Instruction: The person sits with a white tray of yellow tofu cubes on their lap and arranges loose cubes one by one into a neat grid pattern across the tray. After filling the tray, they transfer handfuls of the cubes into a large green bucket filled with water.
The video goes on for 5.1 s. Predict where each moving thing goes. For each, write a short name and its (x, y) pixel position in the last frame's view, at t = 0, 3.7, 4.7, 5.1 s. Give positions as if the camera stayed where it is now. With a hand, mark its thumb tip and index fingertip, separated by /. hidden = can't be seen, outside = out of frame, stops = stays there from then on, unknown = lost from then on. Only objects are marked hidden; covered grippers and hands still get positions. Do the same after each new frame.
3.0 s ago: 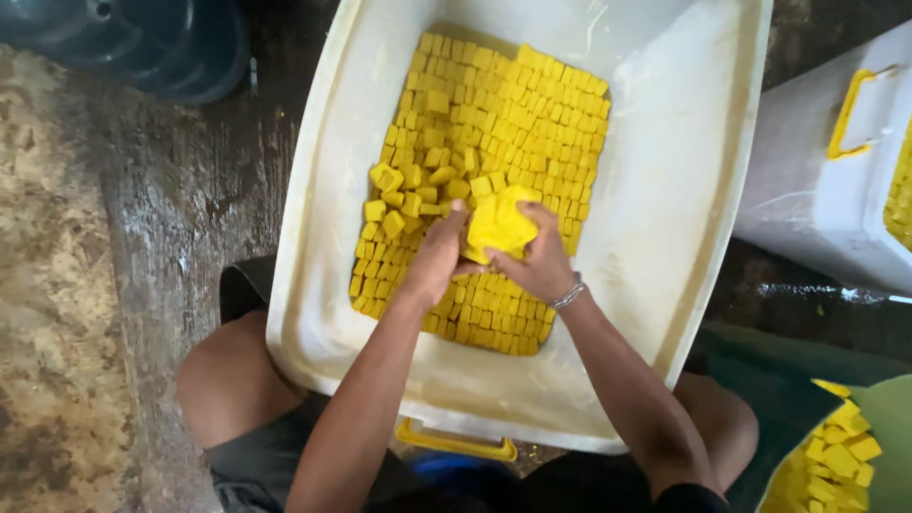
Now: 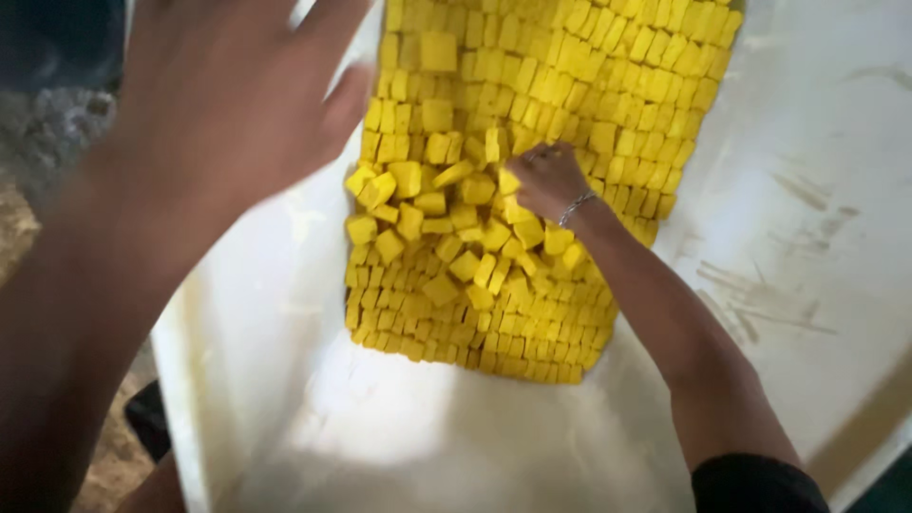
handful of yellow tofu cubes: (510, 180) (516, 195) (479, 175) (525, 172)
right hand: (525, 185)/(513, 168) (527, 217)/(511, 185) (469, 207)/(493, 146) (512, 192)/(552, 140)

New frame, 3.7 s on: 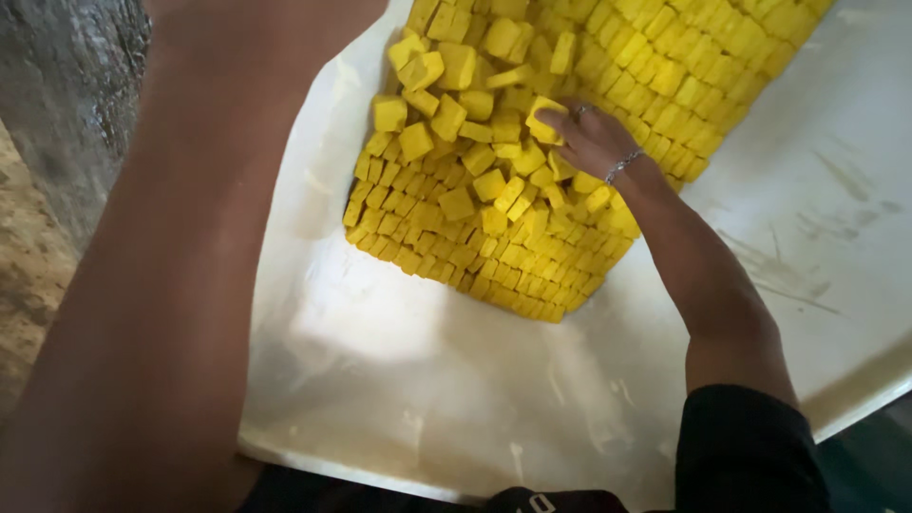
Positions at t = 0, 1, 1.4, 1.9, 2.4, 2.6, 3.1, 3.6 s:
handful of yellow tofu cubes: (546, 120) (516, 87) (571, 94) (626, 100) (676, 149) (719, 164) (697, 113) (629, 47)
right hand: (550, 147)/(543, 108) (496, 120)/(542, 56) (554, 113)/(606, 66) (580, 141)/(664, 89) (653, 173)/(724, 153) (682, 187)/(768, 170) (640, 144)/(744, 87) (616, 59)/(664, 33)

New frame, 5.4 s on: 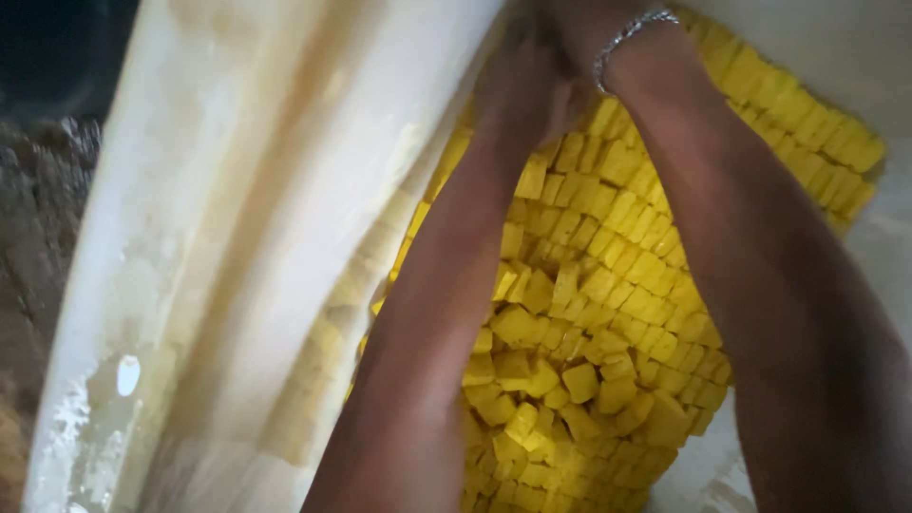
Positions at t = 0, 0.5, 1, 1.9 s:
left hand: (580, 99)/(572, 80) (566, 66)/(556, 46) (526, 203)/(541, 134) (198, 435)/(20, 379)

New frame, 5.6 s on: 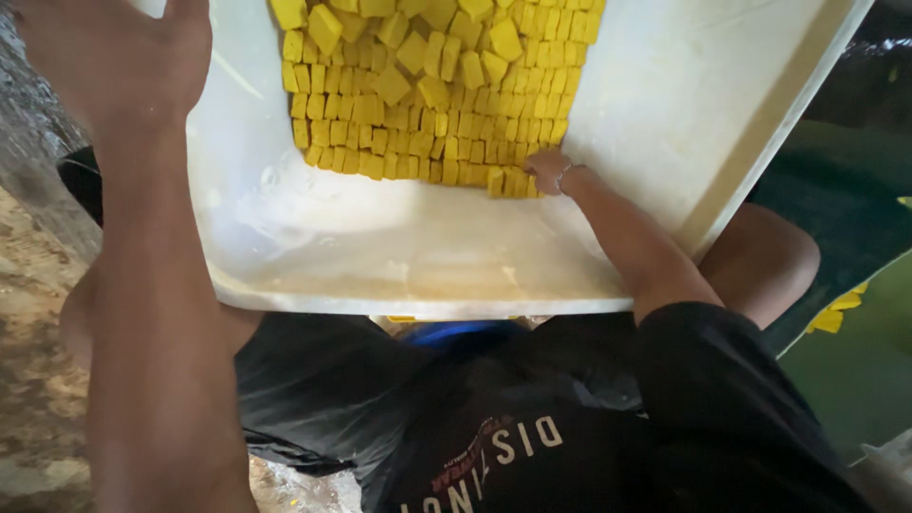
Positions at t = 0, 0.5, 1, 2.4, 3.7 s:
handful of yellow tofu cubes: hidden hidden hidden outside (457, 45)
right hand: (532, 175)/(520, 170) (503, 195)/(486, 184) (503, 182)/(487, 179) outside (446, 38)/(493, 21)

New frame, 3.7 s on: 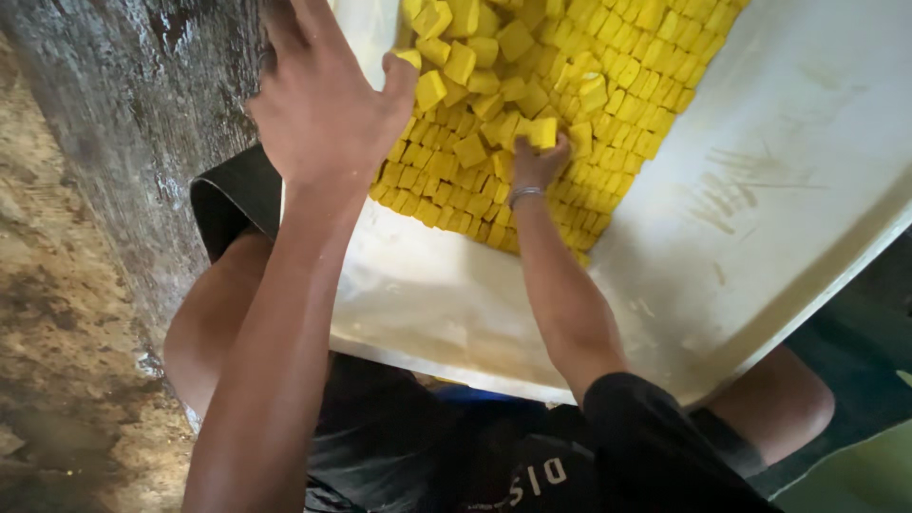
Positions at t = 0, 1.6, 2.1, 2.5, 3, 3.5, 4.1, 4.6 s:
handful of yellow tofu cubes: (534, 133) (518, 198) (499, 241) (491, 237) (511, 246) stops
handful of yellow tofu cubes: hidden hidden hidden hidden hidden (612, 142) (571, 116) (565, 80)
right hand: (524, 121)/(567, 118) (512, 213)/(528, 169) (506, 252)/(484, 237) (476, 245)/(478, 236) (547, 163)/(535, 138) (571, 148)/(587, 136) (521, 142)/(534, 116) (500, 118)/(511, 80)

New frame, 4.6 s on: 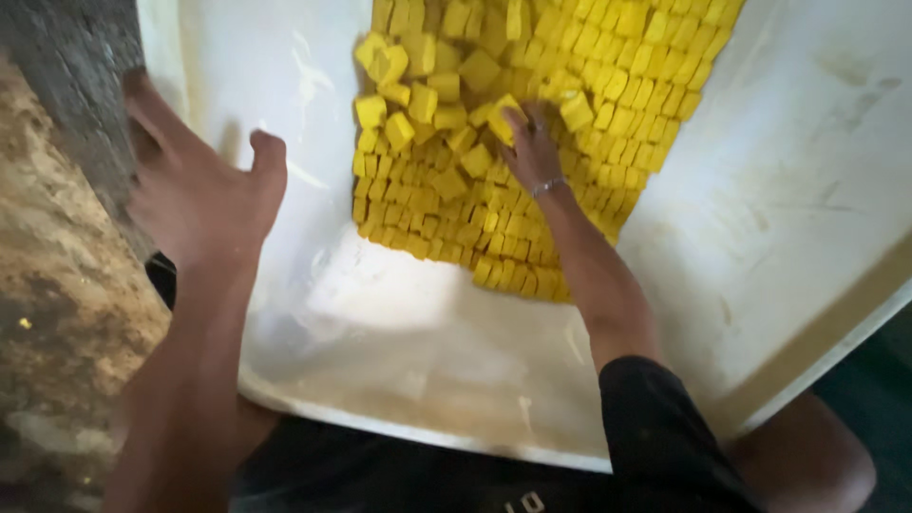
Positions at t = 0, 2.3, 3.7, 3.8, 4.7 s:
handful of yellow tofu cubes: (504, 118) (444, 260) (452, 262) stops
handful of yellow tofu cubes: hidden hidden (572, 90) (556, 96) (530, 131)
left hand: (249, 138)/(120, 69) (312, 94)/(289, 113) (266, 140)/(147, 80) (261, 141)/(145, 81) (279, 113)/(214, 109)
right hand: (494, 140)/(499, 102) (475, 265)/(446, 242) (571, 98)/(570, 74) (563, 101)/(562, 76) (518, 141)/(528, 117)

